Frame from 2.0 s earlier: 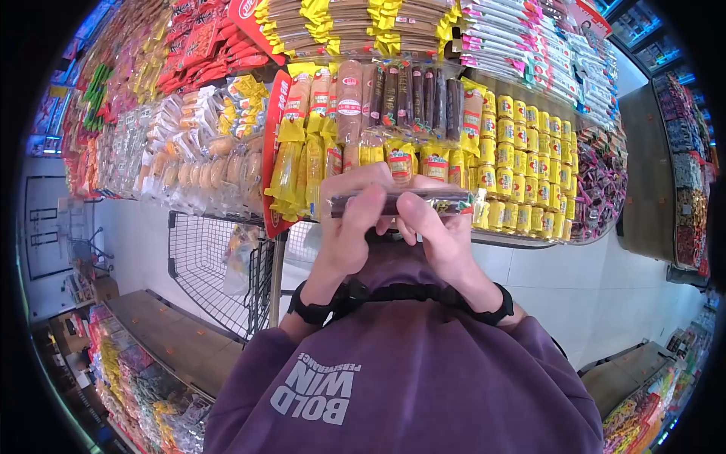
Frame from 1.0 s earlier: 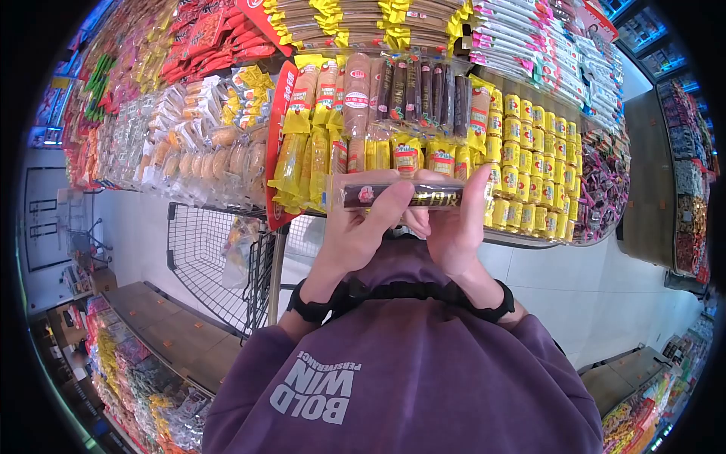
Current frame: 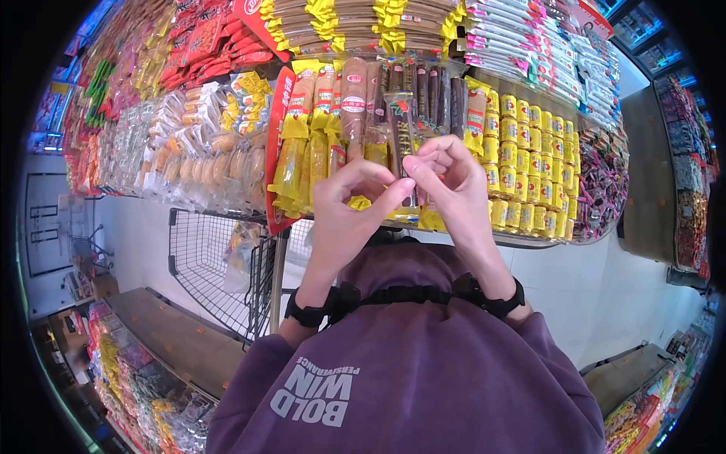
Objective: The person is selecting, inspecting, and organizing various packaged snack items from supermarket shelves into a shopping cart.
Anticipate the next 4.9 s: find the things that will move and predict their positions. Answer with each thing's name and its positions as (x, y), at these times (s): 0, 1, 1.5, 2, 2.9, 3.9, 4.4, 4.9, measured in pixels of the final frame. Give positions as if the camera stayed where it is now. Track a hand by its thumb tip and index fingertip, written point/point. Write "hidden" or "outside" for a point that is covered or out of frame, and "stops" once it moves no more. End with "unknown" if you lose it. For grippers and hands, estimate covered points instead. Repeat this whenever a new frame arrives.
dark snack stick in clear wrapper: (404, 153) (418, 94) (418, 94) (418, 94) hidden hidden hidden hidden
thin clear plastic bag: (237, 271) (237, 271) (237, 271) (237, 271) (211, 280) (265, 263) (278, 265) (287, 267)
left hand: (401, 190)/(394, 180) (399, 173)/(396, 144) (406, 177)/(406, 154) (364, 196)/(376, 192) (217, 282)/(220, 277) (266, 273)/(269, 271) (277, 278)/(277, 276) (281, 275)/(279, 273)
right hand: (410, 162)/(422, 152) (441, 147)/(464, 100) (434, 149)/(464, 99) (430, 154)/(454, 105) (243, 290)/(237, 274) (246, 282)/(242, 259) (250, 282)/(246, 257) (252, 281)/(249, 258)

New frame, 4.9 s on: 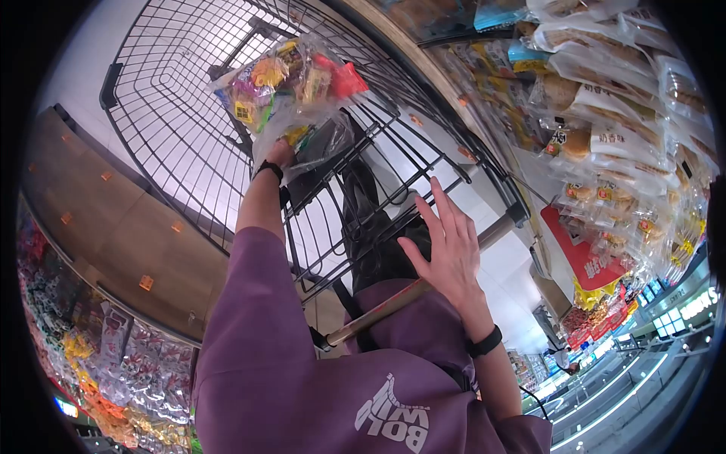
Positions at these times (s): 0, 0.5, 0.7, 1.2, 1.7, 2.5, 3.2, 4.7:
brown snack in yellow wrapper with red label: (295, 135) (295, 135) (296, 136) (299, 141) (303, 136) (314, 139) (314, 131) (540, 345)
thin clear plastic bag: (304, 136) (303, 138) (300, 133) (305, 133) (305, 137) (305, 138) (303, 129) (306, 166)
left hand: (292, 147)/(285, 138) (289, 147)/(282, 144) (289, 142)/(289, 129) (292, 140)/(305, 127) (296, 148)/(301, 130) (301, 147)/(307, 128) (318, 154)/(317, 140) (564, 364)/(561, 337)
right hand: (402, 240)/(420, 198) (402, 240)/(418, 199) (403, 242)/(418, 204) (408, 245)/(423, 213) (413, 248)/(425, 217) (419, 254)/(426, 223) (420, 257)/(428, 227) (519, 367)/(519, 333)

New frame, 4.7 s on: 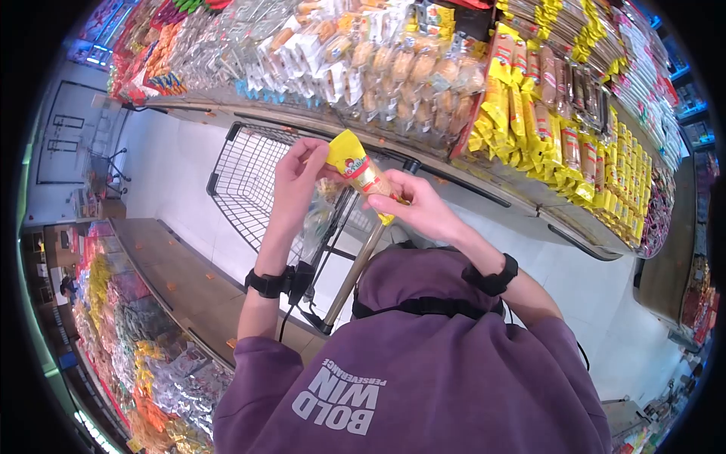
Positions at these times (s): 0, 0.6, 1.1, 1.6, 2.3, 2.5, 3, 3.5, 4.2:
brown snack in yellow wrapper with red label: (364, 175) (498, 156) (537, 158) (533, 111) (534, 88) (537, 87) (520, 64) stops
left hand: (325, 148)/(332, 147) (511, 165)/(506, 147) (549, 171)/(543, 156) (544, 125)/(535, 106) (541, 83)/(532, 65) (538, 95)/(530, 75) (542, 114)/(546, 92) (533, 108)/(538, 94) (510, 106)/(515, 105)
right hand: (370, 203)/(365, 186) (506, 201)/(504, 178) (556, 195)/(554, 181) (542, 151)/(544, 133) (573, 86)/(570, 78) (557, 77)/(556, 72) (528, 53)/(539, 40) (526, 76)/(522, 51) (541, 93)/(529, 57)

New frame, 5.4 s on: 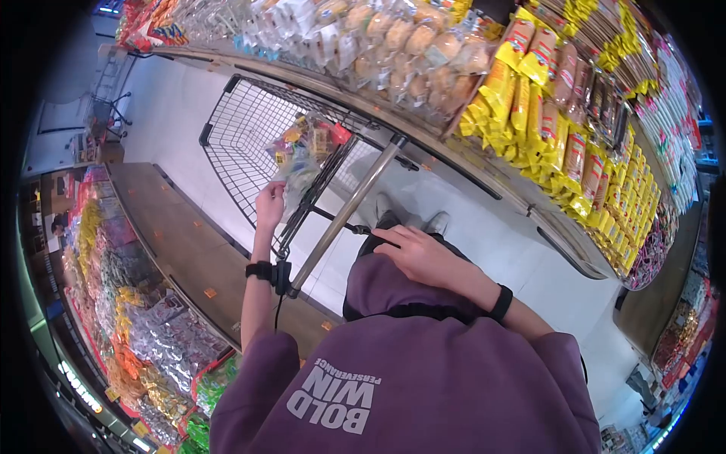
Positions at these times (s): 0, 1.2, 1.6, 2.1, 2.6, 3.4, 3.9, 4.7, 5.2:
purple-label snack roll with yellow ends: hidden hidden hidden hidden (310, 184) (294, 162) (377, 166) (572, 208) (582, 164)
thin clear plastic bag: (296, 182) (319, 212) (311, 219) (325, 208) (313, 208) (299, 188) (293, 177) stops
left hand: (279, 187)/(284, 184) (320, 179)/(318, 181) (324, 183)/(321, 186) (317, 182)/(316, 184) (304, 186)/(307, 183) (294, 171)/(291, 165) (358, 169)/(373, 152) (572, 203)/(572, 188) (574, 181)/(574, 151)
right hand: (399, 261)/(381, 251) (314, 192)/(312, 179) (314, 192)/(312, 181) (314, 190)/(312, 180) (309, 184)/(310, 178) (307, 182)/(311, 174) (391, 172)/(395, 161) (570, 228)/(576, 209) (584, 189)/(588, 162)

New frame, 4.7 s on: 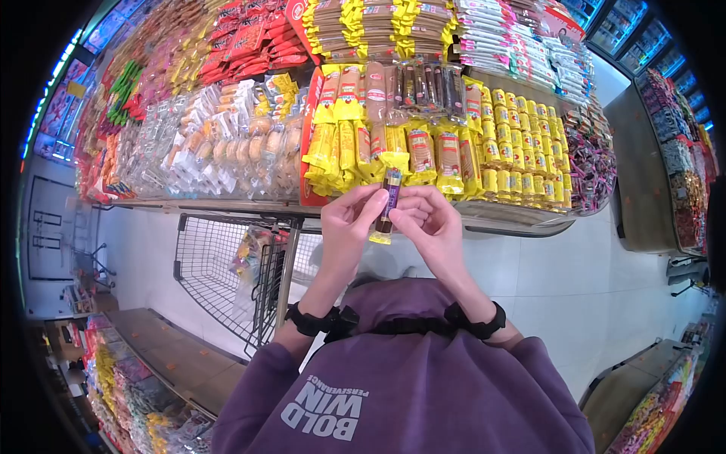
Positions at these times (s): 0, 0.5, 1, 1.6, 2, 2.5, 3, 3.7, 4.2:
purple-label snack roll with yellow ends: (389, 199) (367, 162) (311, 120) (275, 116) (270, 116) (274, 129) (268, 134) stops
left hand: (382, 196)/(385, 184) (365, 180)/(357, 157) (310, 137)/(301, 119) (264, 118)/(273, 108) (264, 118)/(268, 108) (294, 133)/(281, 118) (288, 137)/(276, 121) (273, 140)/(264, 128) (253, 144)/(248, 132)
right hand: (392, 215)/(397, 196) (376, 179)/(377, 155) (317, 135)/(320, 116) (299, 129)/(304, 110) (295, 128)/(298, 104) (300, 132)/(298, 107) (288, 138)/(286, 113) (287, 140)/(288, 122) (281, 145)/(281, 126)

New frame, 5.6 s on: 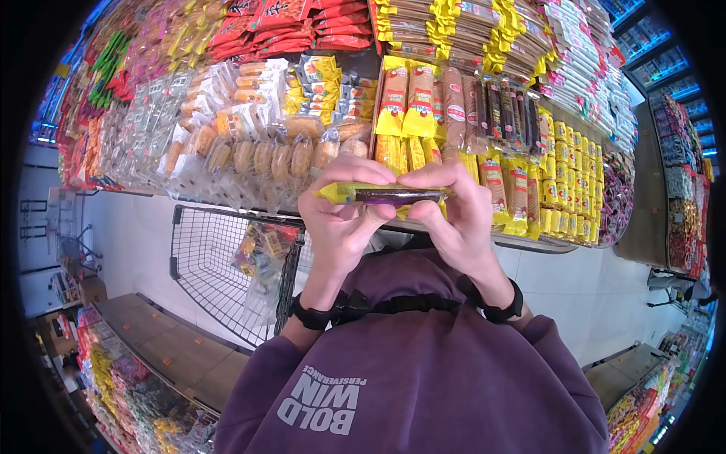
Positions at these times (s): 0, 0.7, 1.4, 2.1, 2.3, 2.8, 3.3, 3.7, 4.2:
purple-label snack roll with yellow ends: (385, 195) (433, 144) (507, 93) outside outside outside outside hidden hidden
left hand: (402, 206)/(379, 180) (407, 165)/(401, 139) (471, 149)/(463, 127) (411, 135)/(417, 115) (401, 132)/(407, 114) (400, 131)/(404, 115) (416, 126)/(421, 108) (407, 131)/(415, 116) (425, 148)/(444, 139)
right hand: (397, 211)/(406, 181) (427, 181)/(439, 153) (493, 135)/(499, 111) outside outside unknown

